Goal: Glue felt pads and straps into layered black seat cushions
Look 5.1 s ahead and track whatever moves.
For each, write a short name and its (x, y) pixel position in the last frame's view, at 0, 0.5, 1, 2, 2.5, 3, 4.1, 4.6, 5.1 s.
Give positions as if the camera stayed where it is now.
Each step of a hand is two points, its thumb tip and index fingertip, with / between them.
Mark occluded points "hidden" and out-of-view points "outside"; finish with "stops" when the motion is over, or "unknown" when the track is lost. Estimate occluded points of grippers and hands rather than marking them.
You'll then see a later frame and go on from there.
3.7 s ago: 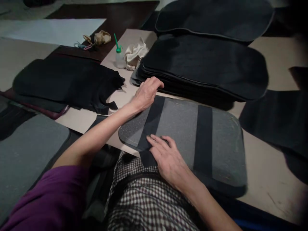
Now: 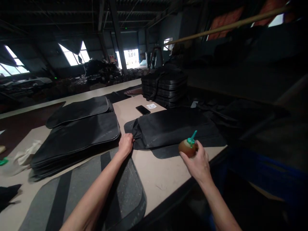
black fabric sheet with printed lettering: (172, 128) (171, 125) (127, 184) (117, 186) (122, 182) (120, 178) (118, 174) stops
left hand: (133, 139)/(133, 139) (117, 131)/(125, 125) (22, 223)/(38, 205) outside outside/(6, 224) outside/(18, 229) outside/(26, 223) outside/(25, 224) outside/(24, 225)
right hand: (182, 151)/(198, 141) (160, 148)/(152, 149) unknown

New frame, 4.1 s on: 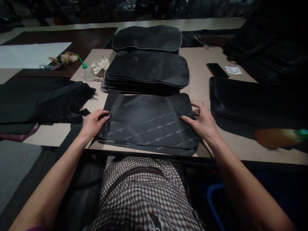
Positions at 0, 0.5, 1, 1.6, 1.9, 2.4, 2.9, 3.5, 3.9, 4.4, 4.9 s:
black fabric sheet with printed lettering: (147, 121) (147, 121) (147, 121) (148, 122) (150, 125) (148, 128) (149, 127) (150, 126) (151, 126) (149, 125) (146, 126)
left hand: (109, 117)/(109, 114) (108, 118)/(109, 114) (108, 118)/(108, 114) (109, 118)/(110, 115) (108, 119)/(111, 114) (107, 119)/(108, 112) (107, 120)/(108, 113) (101, 118)/(105, 113) (144, 124)/(141, 108) (123, 115)/(117, 104) (121, 115)/(116, 106)
right hand: (183, 116)/(190, 104) (181, 117)/(188, 105) (180, 117)/(187, 105) (181, 118)/(189, 106) (180, 118)/(189, 105) (178, 124)/(173, 120) (180, 124)/(177, 120) (182, 122)/(176, 119) (184, 124)/(177, 118) (184, 120)/(180, 117) (197, 119)/(196, 114)

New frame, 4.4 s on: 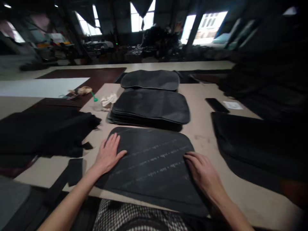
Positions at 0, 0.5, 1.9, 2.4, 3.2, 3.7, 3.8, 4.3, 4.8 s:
black fabric sheet with printed lettering: (151, 164) (148, 166) (163, 168) (167, 170) (155, 167) stops
left hand: (124, 150)/(119, 137) (122, 149)/(119, 137) (191, 184)/(188, 179) (191, 184)/(190, 176) (190, 183)/(189, 176) (192, 187)/(190, 176) (192, 189)/(191, 177) (192, 187)/(191, 177) (191, 186)/(192, 175)
right hand: (190, 163)/(185, 158) (204, 164)/(202, 157) (225, 175)/(217, 168) (220, 179)/(214, 175) (206, 175)/(210, 179) (206, 177)/(207, 171) (205, 177)/(206, 168) (203, 174)/(205, 170) (202, 171)/(205, 169)

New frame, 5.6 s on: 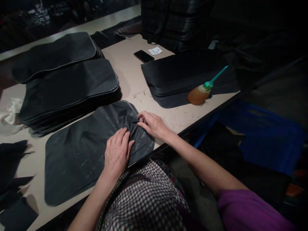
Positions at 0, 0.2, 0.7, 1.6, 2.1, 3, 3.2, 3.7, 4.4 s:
black fabric sheet with printed lettering: (96, 149) (96, 149) (97, 148) (93, 152) (93, 149) (104, 148) (103, 147) (105, 145) (101, 148)
left hand: (132, 142)/(131, 132) (133, 141)/(131, 132) (134, 141)/(131, 131) (137, 148)/(134, 135) (136, 153)/(136, 130) (125, 137)/(121, 118) (122, 134)/(116, 117) (81, 145)/(72, 132) (22, 185)/(33, 176)
right hand: (139, 123)/(139, 119) (140, 123)/(138, 118) (140, 122)/(139, 118) (143, 139)/(137, 139) (147, 144)/(139, 141) unknown

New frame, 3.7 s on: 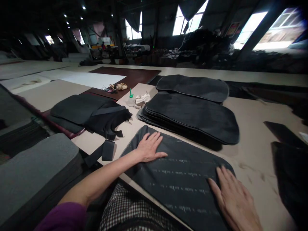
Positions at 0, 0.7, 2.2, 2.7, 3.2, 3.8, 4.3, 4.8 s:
left hand: (166, 154)/(162, 137) (126, 140)/(129, 139) (121, 156)/(120, 160) (119, 157)/(119, 156) (196, 197)/(190, 165) (144, 149)/(141, 134) (149, 175)/(151, 155) (160, 154)/(162, 139)
right hand: (213, 185)/(218, 169) (211, 185)/(218, 170) (211, 187)/(218, 170) (210, 186)/(218, 170) (211, 186)/(217, 170) (213, 184)/(217, 169) (210, 181)/(216, 169) (218, 171)/(222, 161)

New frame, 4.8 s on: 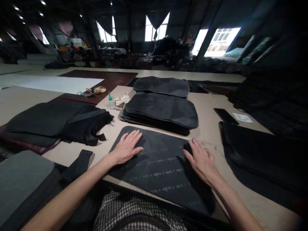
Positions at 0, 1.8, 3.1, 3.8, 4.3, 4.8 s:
black fabric sheet with printed lettering: (160, 164) (155, 164) (172, 130) (166, 110) (160, 111) (160, 111)
left hand: (142, 148)/(143, 134) (125, 136)/(123, 138) (127, 102)/(127, 100) (134, 84)/(135, 87) (127, 100)/(126, 97) (144, 176)/(150, 161)
right hand: (187, 151)/(190, 142) (205, 164)/(203, 165) (235, 121)/(234, 114) (205, 96)/(206, 97) (206, 115)/(208, 111) (161, 182)/(158, 169)

